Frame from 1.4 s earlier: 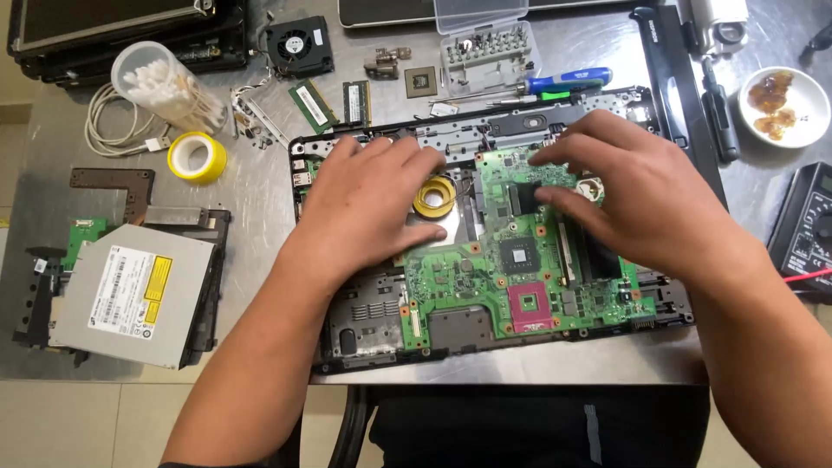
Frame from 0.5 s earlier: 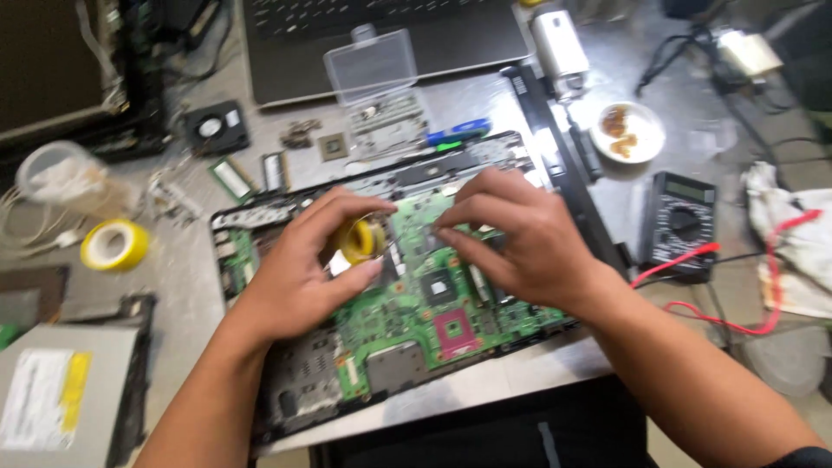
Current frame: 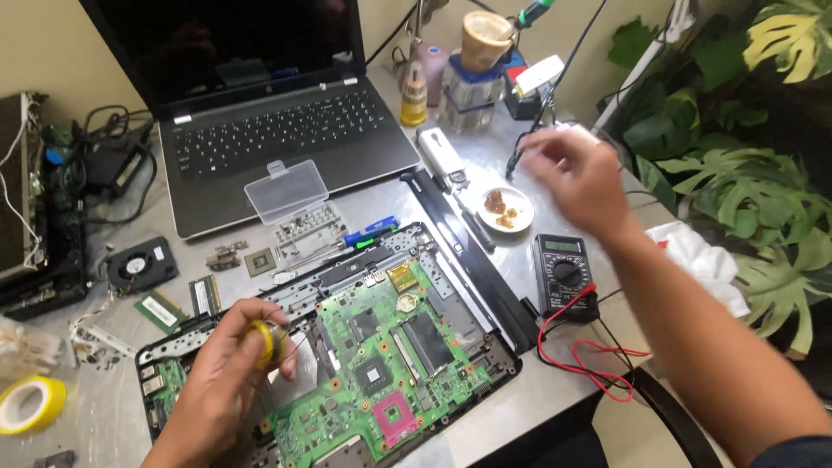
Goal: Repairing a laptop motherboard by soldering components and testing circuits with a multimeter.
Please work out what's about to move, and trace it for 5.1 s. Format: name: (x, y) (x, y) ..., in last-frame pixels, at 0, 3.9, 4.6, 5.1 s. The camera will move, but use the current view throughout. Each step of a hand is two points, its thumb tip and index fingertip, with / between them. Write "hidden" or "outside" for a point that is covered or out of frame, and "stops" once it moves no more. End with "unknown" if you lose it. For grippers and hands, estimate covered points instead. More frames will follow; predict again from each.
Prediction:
yellow solder wire spool: (266, 344) (235, 337) stops
green and black soldering iron: (526, 18) hidden hidden (452, 242)

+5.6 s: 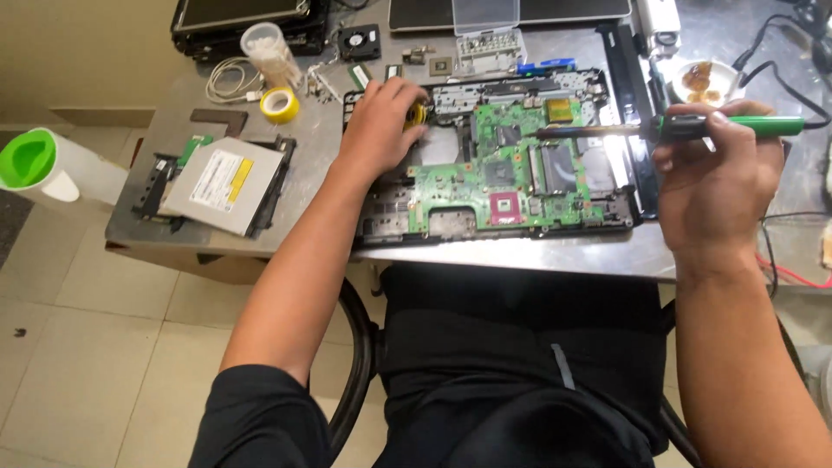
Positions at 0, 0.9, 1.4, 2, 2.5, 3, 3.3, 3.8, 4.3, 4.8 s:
yellow solder wire spool: (415, 114) (386, 176) (318, 200) (403, 189) (455, 182) (407, 171) (418, 142) (448, 107) (461, 127) (462, 127)
green and black soldering iron: (676, 127) (651, 150) (539, 147) (494, 119) (522, 102) (605, 72) (646, 95) (640, 27) (605, 54) (601, 63)
left hand: (427, 132)/(426, 97) (403, 180)/(412, 170) (344, 181)/(349, 198) (428, 156)/(430, 167) (506, 163)/(495, 152) (440, 140)/(440, 160) (448, 112)/(449, 122) (476, 82)/(473, 81) (486, 104)/(486, 102) (488, 100)/(487, 100)
right hand: (710, 121)/(724, 117) (698, 125)/(707, 127) (568, 174)/(564, 154) (475, 180)/(480, 158) (505, 151)/(507, 146) (592, 112)/(596, 116) (700, 68)/(684, 65) outside/(673, 2) (651, 16)/(636, 46) (649, 30)/(632, 56)

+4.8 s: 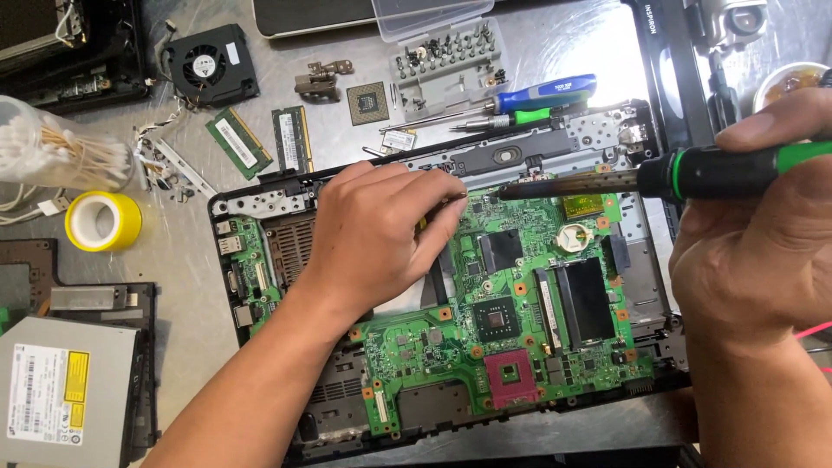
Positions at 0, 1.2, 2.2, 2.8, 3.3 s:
yellow solder wire spool: (421, 224) hidden hidden (410, 214) (351, 196)
green and black soldering iron: (689, 174) (686, 177) (701, 173) (697, 122) (691, 118)
left hand: (462, 201)/(460, 201) (465, 201)/(460, 205) (464, 197)/(459, 199) (446, 183)/(442, 187) (387, 153)/(389, 155)
right hand: outside/(755, 159) outside/(734, 151) (779, 141)/(749, 143) (821, 73)/(753, 84) (818, 64)/(750, 74)

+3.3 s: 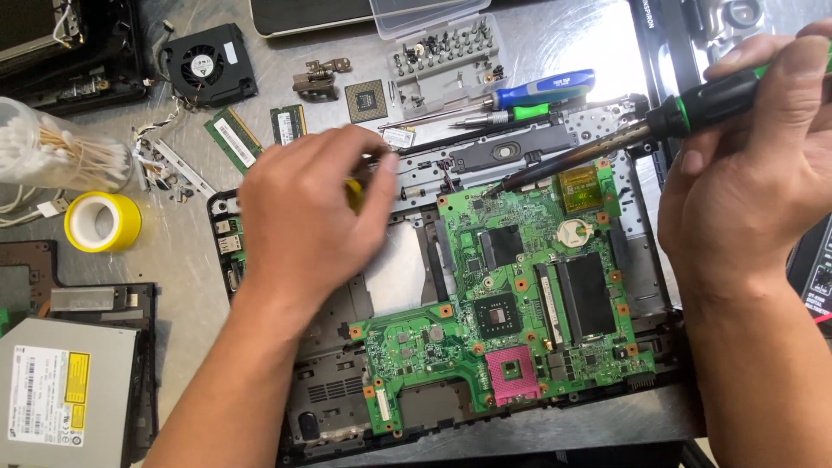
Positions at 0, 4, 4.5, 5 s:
yellow solder wire spool: (352, 194) (185, 221) (185, 221) (170, 224)
green and black soldering iron: (692, 112) outside (797, 152) hidden
right hand: (818, 56)/(750, 67) outside outside unknown

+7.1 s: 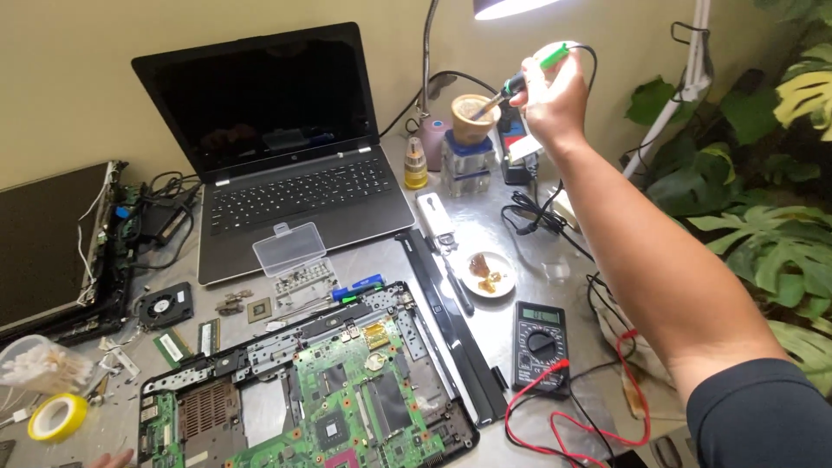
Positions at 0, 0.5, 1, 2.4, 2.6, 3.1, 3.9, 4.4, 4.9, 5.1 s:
black digital multimeter: (541, 347) (541, 347) (541, 347) (540, 345) (543, 336) (576, 466) outside outside outside outside
red test probe with lead: (628, 337) (628, 337) (628, 337) hidden hidden hidden outside outside outside outside
right hand: (529, 59)/(540, 63) (514, 62)/(525, 68) (512, 107)/(531, 87) (528, 373)/(525, 335) (534, 359)/(540, 332) outside outside outside outside outside

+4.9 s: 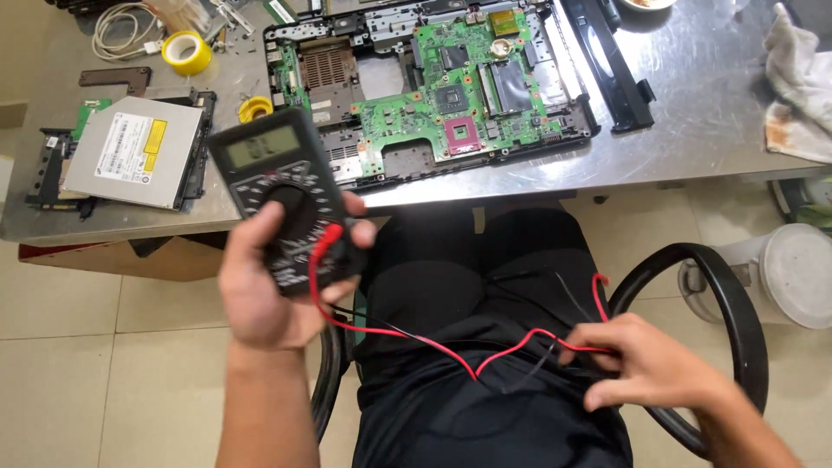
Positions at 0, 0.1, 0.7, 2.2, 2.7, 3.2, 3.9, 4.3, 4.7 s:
black digital multimeter: (286, 204) (256, 204) (493, 236) (446, 13) outside (633, 30) (622, 12) outside outside
red test probe with lead: (601, 306) (612, 317) (582, 216) (815, 192) hidden hidden (646, 29) (590, 110) (533, 155)
black test probe with lead: (572, 296) (540, 282) (559, 222) hidden hidden hidden outside (458, 42) (398, 91)
left hand: (278, 208)/(340, 187) (239, 200)/(305, 184) (499, 247)/(534, 243) (435, 92)/(486, 64) (594, 4)/outside (636, 41)/(612, 17) (493, 38)/(506, 35) (426, 61)/(441, 41) (362, 131)/(379, 129)
right hand: (588, 397)/(568, 364) (605, 367)/(614, 349) (574, 218)/(565, 231) (770, 191)/(754, 196) unknown

